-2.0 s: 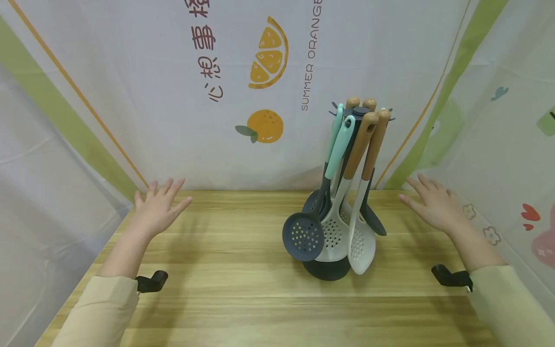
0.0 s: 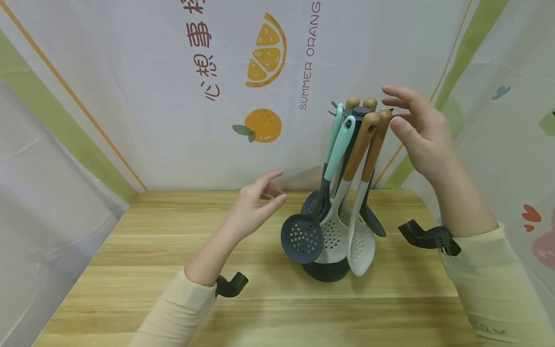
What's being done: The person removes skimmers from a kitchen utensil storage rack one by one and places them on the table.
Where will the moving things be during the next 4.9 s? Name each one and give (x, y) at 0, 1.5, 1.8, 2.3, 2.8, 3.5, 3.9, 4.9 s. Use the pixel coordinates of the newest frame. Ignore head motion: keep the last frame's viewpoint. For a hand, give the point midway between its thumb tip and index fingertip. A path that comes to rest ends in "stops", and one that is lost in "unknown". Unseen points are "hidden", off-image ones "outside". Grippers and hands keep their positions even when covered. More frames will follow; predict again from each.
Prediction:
dark gray skimmer with mint handle: (317, 209) (317, 209) (319, 205) (319, 205) (319, 205) (311, 205) (298, 205) (271, 223)
left hand: (281, 186) (315, 200) (317, 201) (318, 199) (316, 199) (309, 197) (297, 197) (269, 203)
right hand: (384, 102) (365, 111) stops

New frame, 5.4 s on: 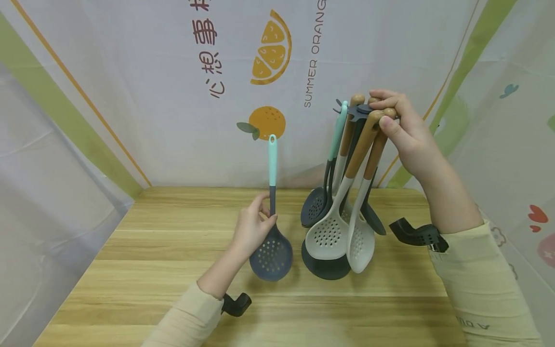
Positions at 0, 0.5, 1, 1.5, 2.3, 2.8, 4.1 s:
dark gray skimmer with mint handle: (272, 227) (275, 236) (278, 245) (279, 253) (282, 260) stops
left hand: (270, 206) (272, 215) (275, 223) (277, 230) (279, 239) (279, 244) (279, 248)

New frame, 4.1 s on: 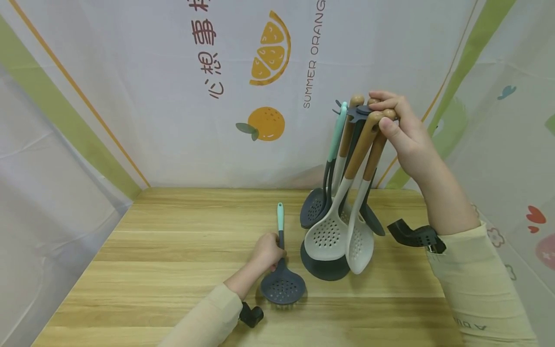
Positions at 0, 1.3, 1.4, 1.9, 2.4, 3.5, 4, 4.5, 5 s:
left hand: (278, 248) (278, 244) (278, 243) (282, 230) (290, 213) (315, 200) (329, 202) stops

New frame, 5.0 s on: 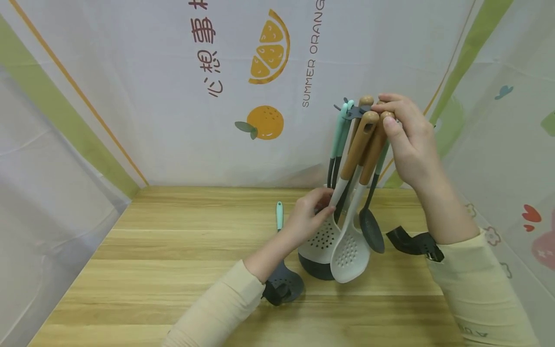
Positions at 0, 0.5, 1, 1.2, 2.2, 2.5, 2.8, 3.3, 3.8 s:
white skimmer with wooden handle: (336, 197) (333, 199) (332, 200) (332, 199) (323, 199) (311, 199) (301, 199) (281, 203) (274, 209)
left hand: (332, 201) (330, 204) (329, 204) (329, 204) (320, 204) (308, 203) (298, 201) (279, 201) (269, 200)

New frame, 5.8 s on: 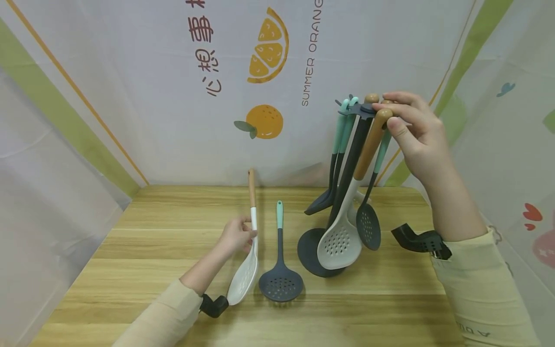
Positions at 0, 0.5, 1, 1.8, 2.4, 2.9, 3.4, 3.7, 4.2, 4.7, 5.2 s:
white skimmer with wooden handle: (254, 245) (254, 249) (254, 254) (254, 259) stops
left hand: (251, 227) (251, 233) (251, 238) (251, 244) (251, 246) (250, 244) (250, 244) (250, 241) (253, 228) (270, 213) (291, 199)

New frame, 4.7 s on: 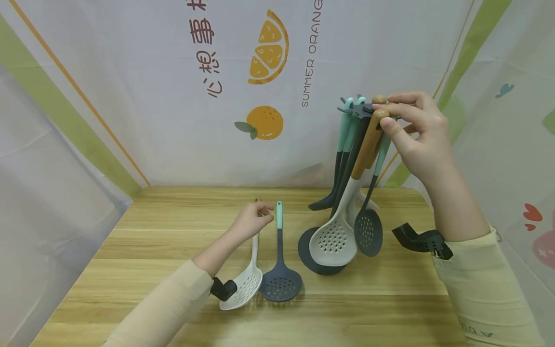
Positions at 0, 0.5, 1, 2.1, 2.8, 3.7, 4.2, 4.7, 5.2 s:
white skimmer with wooden handle: (343, 202) (343, 202) (343, 202) (342, 204) (337, 204) (336, 204) (335, 203) (337, 207) (319, 204)
left hand: (270, 213) (291, 200) (313, 196) (337, 207) (332, 210) (330, 211) (331, 206) (335, 208) (318, 203)
right hand: (375, 113) (374, 114) (373, 113) (385, 111) (395, 105) stops

